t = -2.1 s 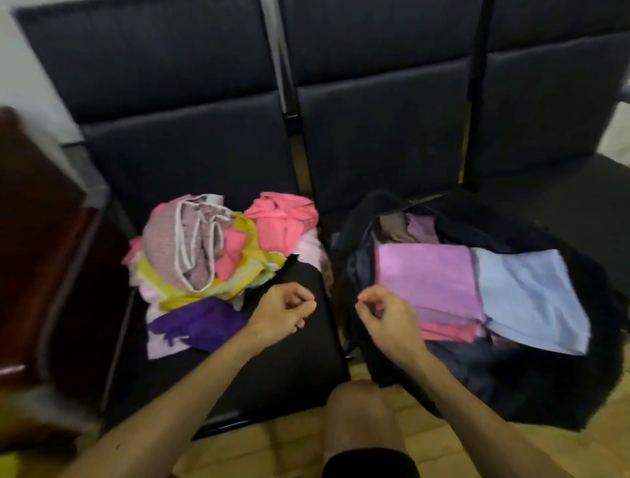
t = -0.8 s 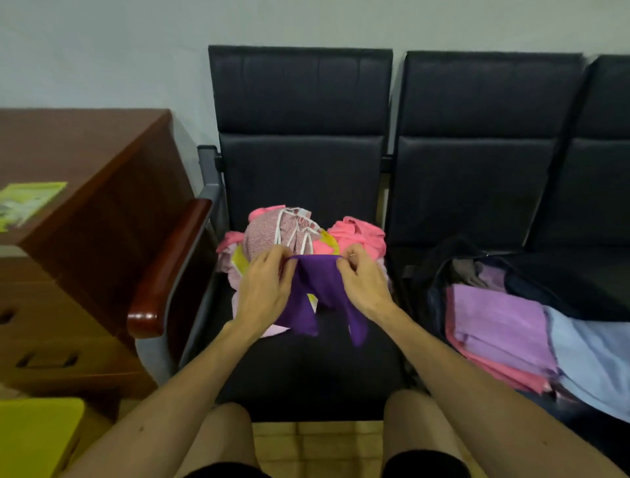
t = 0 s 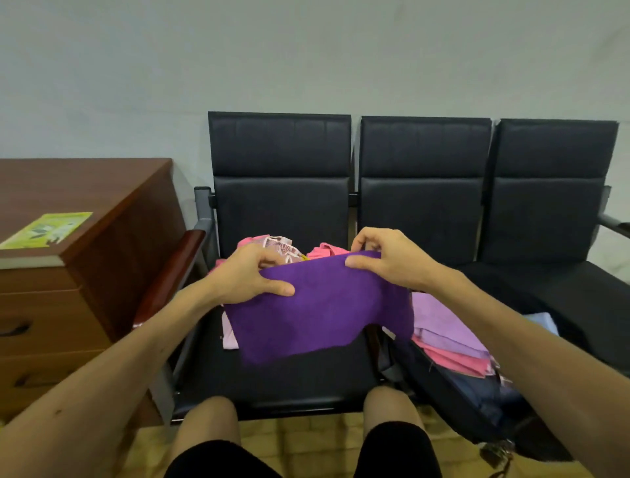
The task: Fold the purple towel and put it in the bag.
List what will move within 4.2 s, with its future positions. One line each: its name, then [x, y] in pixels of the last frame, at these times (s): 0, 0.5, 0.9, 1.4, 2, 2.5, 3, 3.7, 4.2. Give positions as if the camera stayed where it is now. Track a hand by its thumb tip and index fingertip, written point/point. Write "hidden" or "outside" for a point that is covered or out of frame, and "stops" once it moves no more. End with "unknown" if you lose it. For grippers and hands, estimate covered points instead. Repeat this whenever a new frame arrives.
dark purple towel: [317, 306] [316, 309] [314, 302] [310, 346] [317, 375] [309, 366] [305, 355] [316, 358] [330, 370]
left hand: [294, 288]/[292, 278] [251, 281]/[252, 279] [236, 261]/[237, 258] [255, 311]/[255, 310] [318, 355]/[319, 350] [324, 367]/[318, 346] [295, 337]/[306, 337] [283, 315]/[294, 318] [313, 349]/[320, 355]
right hand: [344, 259]/[351, 255] [384, 282]/[383, 281] [386, 268]/[385, 268] [366, 326]/[365, 330] [324, 354]/[323, 354] [325, 346]/[313, 349] [322, 369]/[332, 339] [327, 364]/[324, 341] [348, 358]/[341, 357]

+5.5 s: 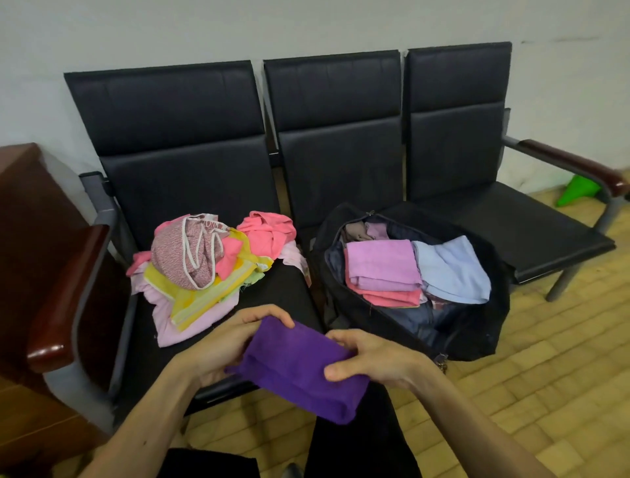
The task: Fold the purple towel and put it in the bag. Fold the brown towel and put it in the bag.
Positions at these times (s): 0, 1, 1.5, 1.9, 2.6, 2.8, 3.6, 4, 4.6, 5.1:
dark purple towel: [300, 367] [391, 264] [382, 233] [376, 236] [379, 232] stops
pinkish-brown patterned towel: [189, 251] [189, 251] [189, 251] [189, 251] [189, 251] [189, 251] [191, 250] [163, 232] [129, 259] [173, 213]
left hand: [274, 326]/[290, 329] [383, 251]/[370, 245] [371, 228]/[375, 225] [368, 234]/[366, 223] [283, 268]/[285, 262] [232, 264]/[233, 264] [170, 266]/[174, 271] [117, 183]/[125, 189] outside outside
right hand: [319, 373]/[314, 359] [403, 272]/[401, 274] [385, 231]/[393, 227] [379, 233]/[387, 234] [302, 273]/[301, 265] [265, 272]/[265, 265] [194, 280]/[194, 268] [167, 237]/[160, 229] [110, 173]/[143, 151] [245, 98]/[240, 114]

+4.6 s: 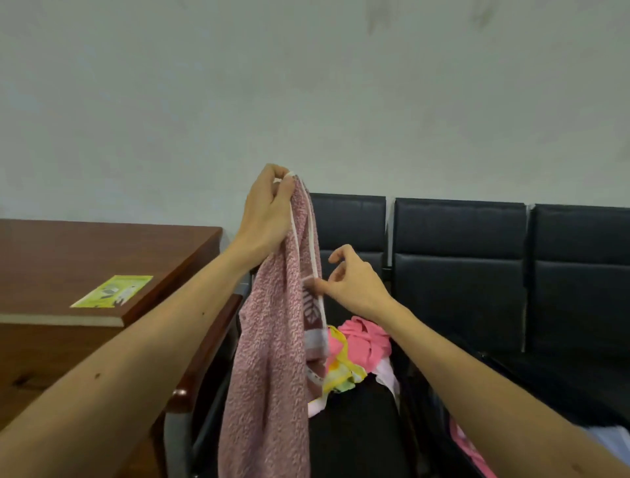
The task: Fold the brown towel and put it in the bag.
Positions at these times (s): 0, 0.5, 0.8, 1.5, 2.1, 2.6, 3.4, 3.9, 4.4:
pinkish-brown patterned towel: [279, 340] [327, 314] [400, 396] outside outside [350, 467] outside outside outside
left hand: [290, 172]/[294, 182] [293, 230]/[281, 259] [394, 336]/[378, 225] [334, 422]/[329, 428] [341, 408]/[344, 400] [292, 382]/[293, 377] [249, 390]/[255, 393] [289, 436]/[295, 437] [333, 453]/[338, 441]
right hand: [307, 280]/[327, 268] [420, 252]/[418, 265] [352, 284]/[349, 309] outside/[332, 448] [353, 415]/[387, 448] [414, 418]/[415, 412] [403, 409]/[406, 428] [372, 441]/outside [344, 442]/[333, 464]

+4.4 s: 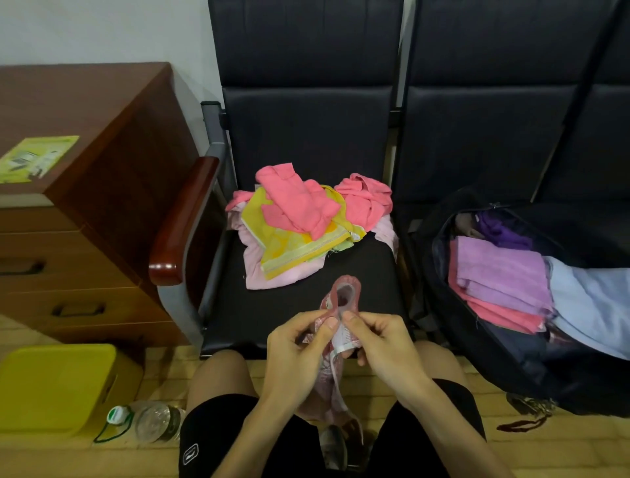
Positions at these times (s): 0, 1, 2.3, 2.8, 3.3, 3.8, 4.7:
pinkish-brown patterned towel: [335, 355] [330, 333] [317, 359] [363, 331] [356, 347] [350, 347] [334, 318]
left hand: [332, 322]/[336, 311] [318, 276]/[334, 271] [254, 257]/[264, 262] [292, 308]/[349, 331] [337, 327]/[354, 331] [295, 280]/[305, 270] [289, 270]/[281, 241]
right hand: [344, 311]/[332, 331] [381, 296]/[372, 272] [355, 359]/[340, 355] [416, 268]/[386, 264] [390, 308]/[364, 298] [399, 287]/[387, 296] [377, 269]/[388, 207]

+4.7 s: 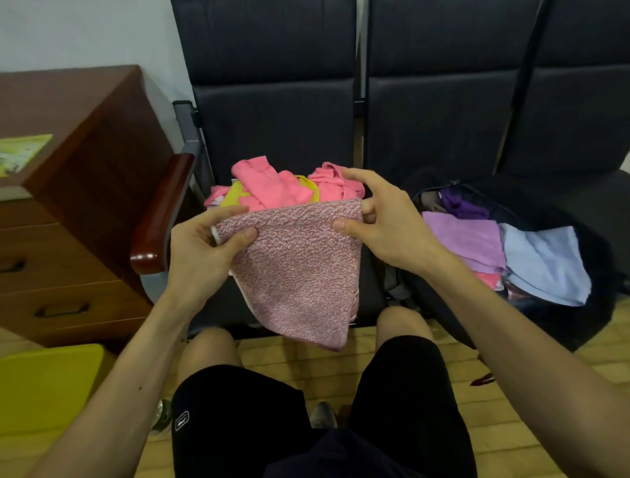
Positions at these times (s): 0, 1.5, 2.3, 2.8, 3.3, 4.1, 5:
pinkish-brown patterned towel: [298, 271] [286, 315] [329, 328] [315, 285] [317, 278] [358, 275] [461, 239]
left hand: [255, 232]/[247, 207] [240, 219]/[236, 219] [284, 287]/[262, 256] [280, 272]/[281, 242] [283, 267]/[277, 245] [335, 221]/[326, 212] [460, 231]/[451, 216]
right hand: [332, 224]/[339, 170] [318, 337]/[307, 320] [343, 289]/[340, 280] [347, 269]/[348, 238] [351, 254]/[355, 238] [399, 291]/[391, 272] [505, 229]/[510, 224]

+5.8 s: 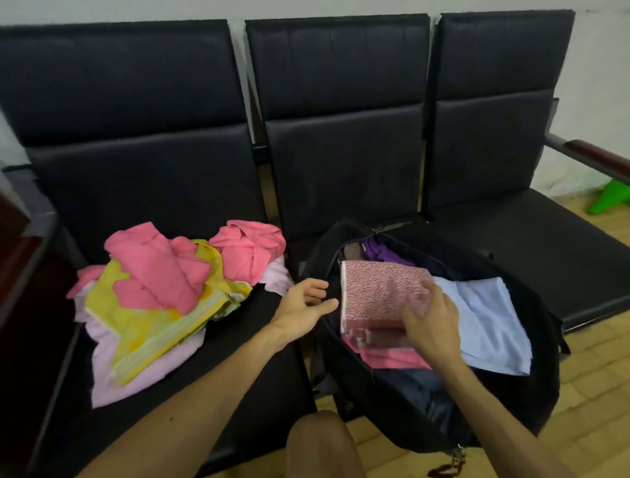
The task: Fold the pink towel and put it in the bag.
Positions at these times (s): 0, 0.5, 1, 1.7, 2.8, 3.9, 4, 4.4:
pink towel: [157, 269] [157, 269] [151, 263] [151, 276] [108, 319] outside outside outside
left hand: [337, 302]/[329, 287] [190, 308]/[186, 309] [192, 270]/[206, 262] [148, 250]/[151, 249] [55, 392]/[34, 398] unknown
right hand: [401, 304]/[421, 284] [220, 318]/[219, 296] [201, 275]/[201, 270] [164, 252]/[164, 259] [44, 12]/[1, 50] unknown

